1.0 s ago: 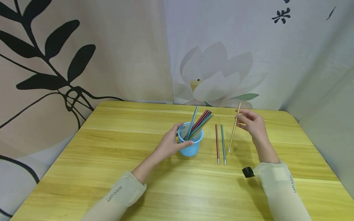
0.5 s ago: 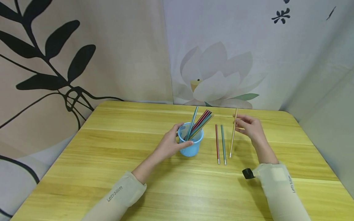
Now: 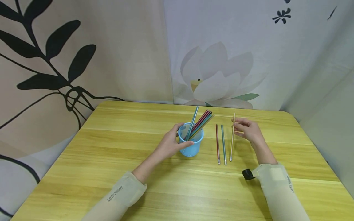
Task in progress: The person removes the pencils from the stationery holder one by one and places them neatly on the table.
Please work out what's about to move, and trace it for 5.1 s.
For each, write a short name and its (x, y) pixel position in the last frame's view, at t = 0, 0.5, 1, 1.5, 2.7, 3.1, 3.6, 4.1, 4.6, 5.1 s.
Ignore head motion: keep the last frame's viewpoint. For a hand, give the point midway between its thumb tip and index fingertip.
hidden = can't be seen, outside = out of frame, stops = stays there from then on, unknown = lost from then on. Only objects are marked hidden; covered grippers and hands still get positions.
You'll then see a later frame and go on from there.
yellow pencil: (233, 138) (231, 141) (230, 144) stops
right hand: (230, 122) (228, 128) (227, 131) (226, 132) (226, 132) (225, 130) (218, 126) (209, 124) (204, 125) (208, 120)

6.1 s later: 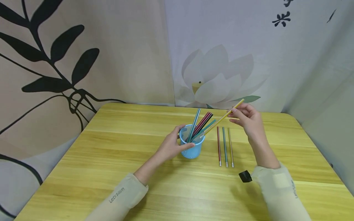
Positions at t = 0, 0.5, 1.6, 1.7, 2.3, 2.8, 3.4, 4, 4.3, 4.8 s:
yellow pencil: (222, 118) (230, 116) (245, 123) (245, 124) (247, 130) (244, 136) (242, 141) (239, 144) (239, 145) (239, 147)
right hand: (229, 109) (237, 107) (244, 109) (245, 110) (244, 116) (241, 121) (237, 126) (234, 130) (234, 132) (233, 134)

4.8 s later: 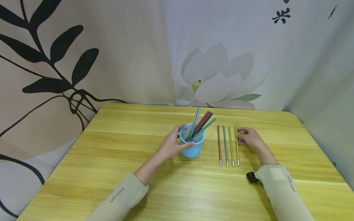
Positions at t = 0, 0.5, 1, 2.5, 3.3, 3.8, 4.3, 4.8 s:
teal pencil: (201, 131) (201, 131) (201, 131) (201, 131) (202, 130) (203, 128) (211, 121) (221, 115)
right hand: (233, 132) (233, 133) (232, 133) (216, 125) (204, 129) (204, 126) (214, 116) (225, 109)

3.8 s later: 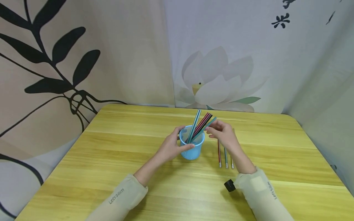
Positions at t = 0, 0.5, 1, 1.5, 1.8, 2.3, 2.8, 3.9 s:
teal pencil: (203, 130) (211, 123) (221, 117) (230, 113) (234, 113) (242, 117) (249, 122) (247, 135)
right hand: (204, 128) (214, 118) (225, 111) (235, 107) (240, 107) (246, 108) (247, 111) (245, 122)

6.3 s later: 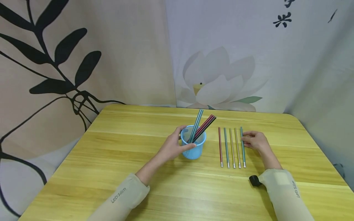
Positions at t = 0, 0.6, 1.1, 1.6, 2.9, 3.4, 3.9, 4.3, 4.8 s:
black pencil: (203, 131) (203, 131) (203, 131) (203, 131) (203, 131) (203, 131) (208, 127) (213, 123) (226, 117)
right hand: (238, 136) (238, 137) (238, 134) (233, 129) (208, 125) (204, 127) (211, 121) (218, 116) (230, 109)

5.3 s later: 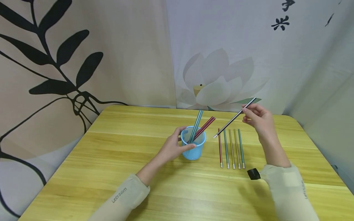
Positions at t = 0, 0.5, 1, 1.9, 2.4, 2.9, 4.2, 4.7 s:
black pencil: (235, 117) (242, 122) (250, 127) (251, 137) (250, 142) (250, 144) (246, 148) (246, 149)
right hand: (239, 109) (243, 110) (248, 113) (247, 122) (245, 126) (244, 130) (242, 136) (242, 135)

